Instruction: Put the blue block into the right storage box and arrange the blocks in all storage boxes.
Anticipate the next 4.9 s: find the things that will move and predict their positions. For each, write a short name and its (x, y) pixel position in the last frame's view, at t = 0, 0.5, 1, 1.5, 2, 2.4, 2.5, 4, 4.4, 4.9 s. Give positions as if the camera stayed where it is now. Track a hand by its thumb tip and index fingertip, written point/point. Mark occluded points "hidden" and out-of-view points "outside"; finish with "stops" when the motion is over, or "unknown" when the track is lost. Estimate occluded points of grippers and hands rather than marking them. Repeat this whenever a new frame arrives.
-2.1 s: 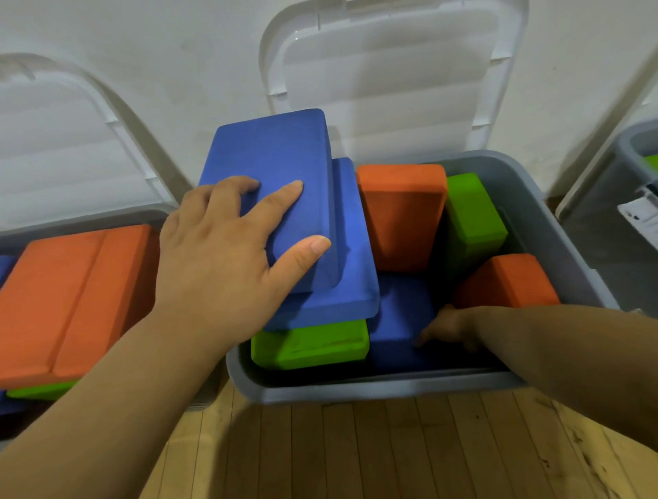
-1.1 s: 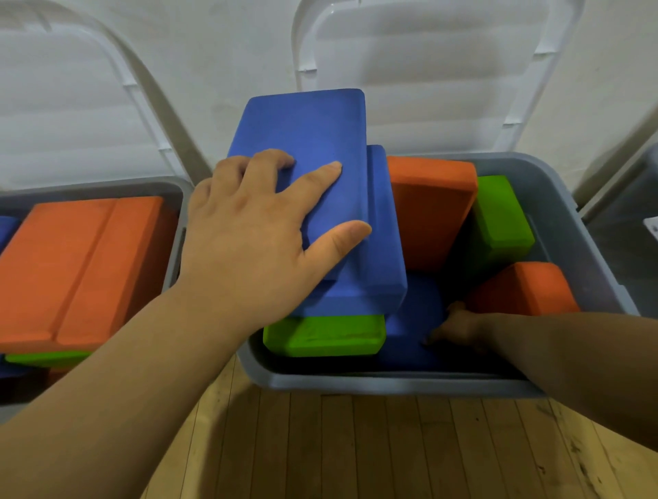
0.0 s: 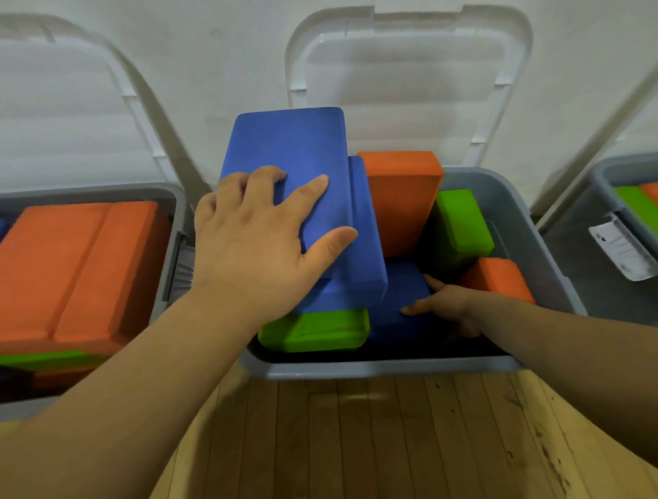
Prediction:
blue foam block: (401, 303) (439, 298) (455, 307) (474, 309) stops
orange foam block: (400, 201) (400, 201) (400, 201) (400, 201) (423, 200) (439, 169) (443, 173) (414, 307) stops
left hand: (341, 224)/(312, 176) (349, 224)/(318, 177) (352, 222)/(322, 175) (353, 220)/(322, 172) (349, 220)/(317, 179) (349, 222)/(320, 185) (349, 222)/(318, 184) (362, 219)/(332, 172) (359, 220)/(330, 172) (354, 232)/(315, 171)
right hand: (402, 315)/(409, 280) (403, 264)/(412, 236) (413, 270)/(421, 231) (406, 244)/(400, 196) (415, 207)/(389, 162) (424, 138)/(452, 100) (429, 146)/(449, 108) (416, 323)/(401, 258) (410, 304)/(393, 244) (365, 217)/(357, 170)

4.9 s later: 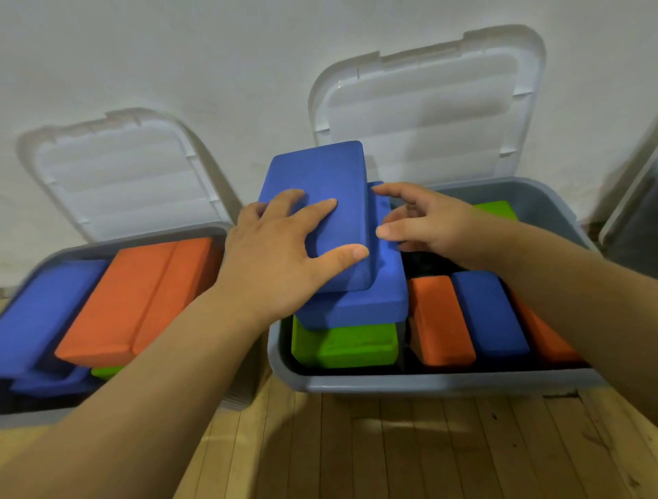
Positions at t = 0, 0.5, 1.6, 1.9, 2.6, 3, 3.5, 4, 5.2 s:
blue foam block: (321, 211) (382, 172) (480, 218) (468, 220) (473, 224) (458, 233) (476, 253) stops
blue foam block: (378, 273) (378, 273) (378, 273) (378, 273) (378, 273) (378, 273) (358, 253) (437, 188) (437, 218)
left hand: (359, 245)/(329, 197) (396, 253)/(356, 173) (382, 276)/(361, 238) (384, 276)/(363, 238) (387, 275)/(366, 240) (382, 277)/(364, 241) (368, 310)/(345, 247) (388, 320)/(368, 272) (372, 330)/(364, 283)
right hand: (376, 233)/(370, 192) (419, 189)/(411, 141) (487, 186)/(511, 140) (466, 214)/(489, 148) (446, 201)/(464, 172) (441, 234)/(456, 206) (418, 231)/(420, 219) (458, 225)/(460, 146) (420, 189)/(438, 145)

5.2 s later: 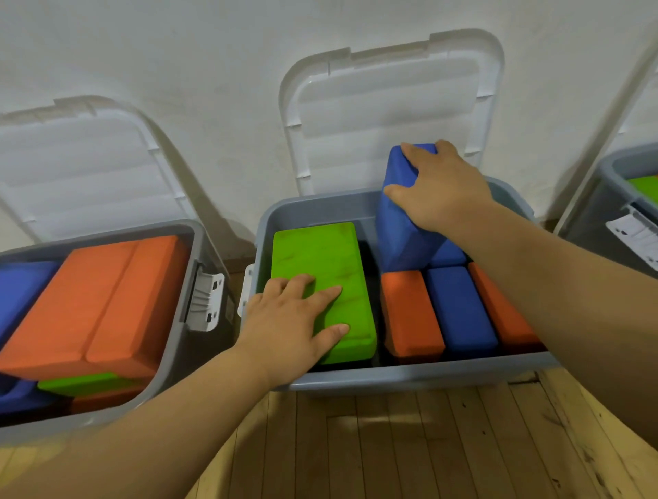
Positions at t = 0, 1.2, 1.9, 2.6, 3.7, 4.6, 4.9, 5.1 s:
blue foam block: (407, 211) (394, 237) (379, 242) (361, 249) stops
green foam block: (322, 288) (322, 288) (440, 255) (327, 297) stops
orange foam block: hidden hidden (321, 278) (325, 293) (435, 210) (466, 205) stops
green foam block: hidden hidden (346, 360) (346, 360) (346, 360) (322, 309) (312, 289) (265, 219)
left hand: (345, 323)/(338, 277) (337, 318)/(332, 278) (418, 314)/(396, 247) (316, 354)/(298, 292) (412, 304)/(402, 224) (283, 336)/(264, 286) (286, 338)/(257, 275) (268, 295)/(232, 229)
right hand: (391, 183)/(408, 140) (363, 239)/(385, 210) (433, 216)/(452, 202) (342, 291)/(356, 259) (444, 204)/(460, 184) (327, 307)/(364, 268) (315, 271)/(336, 217) (296, 213)/(323, 157)

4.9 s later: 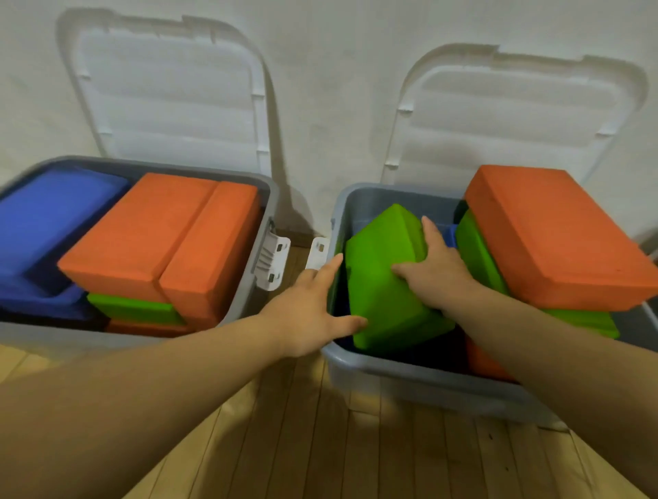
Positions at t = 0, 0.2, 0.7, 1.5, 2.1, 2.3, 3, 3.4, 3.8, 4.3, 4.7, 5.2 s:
green foam block: (391, 278) (402, 191) (349, 196) (345, 203) (346, 195) (339, 186) (347, 176) (347, 178) (348, 177) (339, 181) (342, 184) (352, 183)
blue foam block: hidden (382, 319) (382, 319) (376, 316) (394, 291) (413, 265) (448, 231) (466, 233) (449, 235) (417, 288) (417, 308) (429, 327)
left hand: (366, 319)/(341, 249) (377, 270)/(339, 195) (329, 255)/(309, 188) (323, 238)/(311, 196) (320, 220)/(311, 178) (310, 209)/(299, 165) (321, 209)/(313, 162) (319, 208)/(312, 162) (325, 210)/(314, 162) (315, 206)/(303, 160) (315, 206)/(305, 161) (324, 207)/(314, 160)
right hand: (394, 262)/(427, 214) (417, 197)/(457, 148) (394, 244)/(407, 244) (368, 308)/(415, 281) (390, 256)/(427, 232) (396, 240)/(446, 194) (425, 193)/(459, 162) (441, 185)/(470, 138) (441, 180)/(455, 151) (404, 271)/(420, 249) (399, 298)/(421, 295) (401, 323)/(416, 263)

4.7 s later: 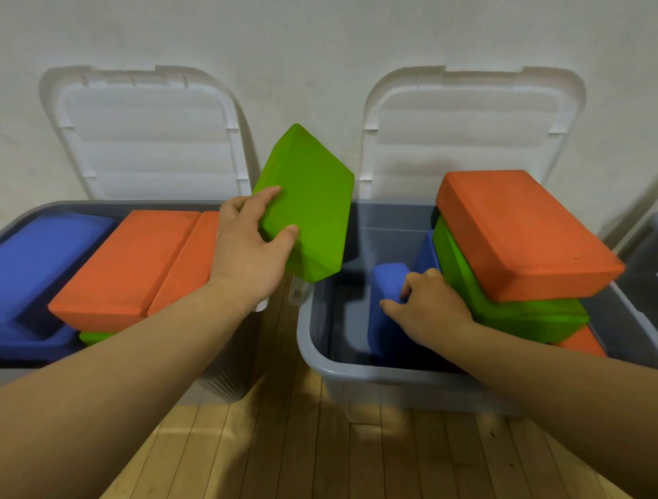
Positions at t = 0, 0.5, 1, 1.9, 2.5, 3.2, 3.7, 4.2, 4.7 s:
orange foam block: (521, 234) (521, 234) (521, 234) (521, 234) (526, 227) (428, 225) (427, 220) (436, 214) (433, 216)
green foam block: (306, 203) (313, 201) (336, 245) (377, 324) (403, 309) stops
blue foam block: (393, 312) (403, 327) (410, 323) (431, 317) stops
left hand: (290, 225)/(276, 185) (298, 225)/(285, 182) (320, 231)/(308, 191) (405, 300)/(386, 268) (551, 277)/(486, 215) (447, 196)/(420, 157) (437, 248)/(429, 170) (459, 195)/(431, 152) (462, 194)/(435, 161)
right hand: (383, 305)/(404, 300) (386, 329)/(396, 269) (390, 330)/(403, 282) (488, 237)/(503, 197) (552, 200)/(551, 179) (480, 257)/(494, 230) stops

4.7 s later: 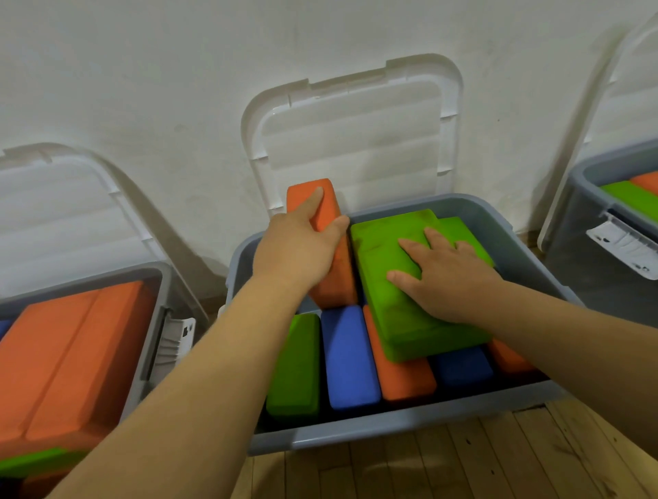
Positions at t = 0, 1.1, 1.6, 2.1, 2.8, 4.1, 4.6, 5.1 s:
green foam block: (414, 283) (414, 283) (414, 283) (414, 283) (417, 281) (216, 291) (238, 258) (271, 253)
orange foam block: (324, 242) (330, 246) (334, 254) (336, 254) (331, 261) stops
left hand: (344, 213)/(315, 182) (350, 238)/(329, 207) (347, 263)/(331, 230) (336, 250)/(327, 229) (396, 316)/(376, 294) (254, 244)/(215, 222) (277, 231)/(232, 192) (306, 244)/(278, 195)
right hand: (389, 272)/(403, 235) (382, 269)/(398, 233) (384, 268)/(400, 234) (382, 263)/(399, 229) (406, 248)/(427, 214) (331, 280)/(342, 250) (330, 278)/(334, 240) (339, 287)/(343, 252)

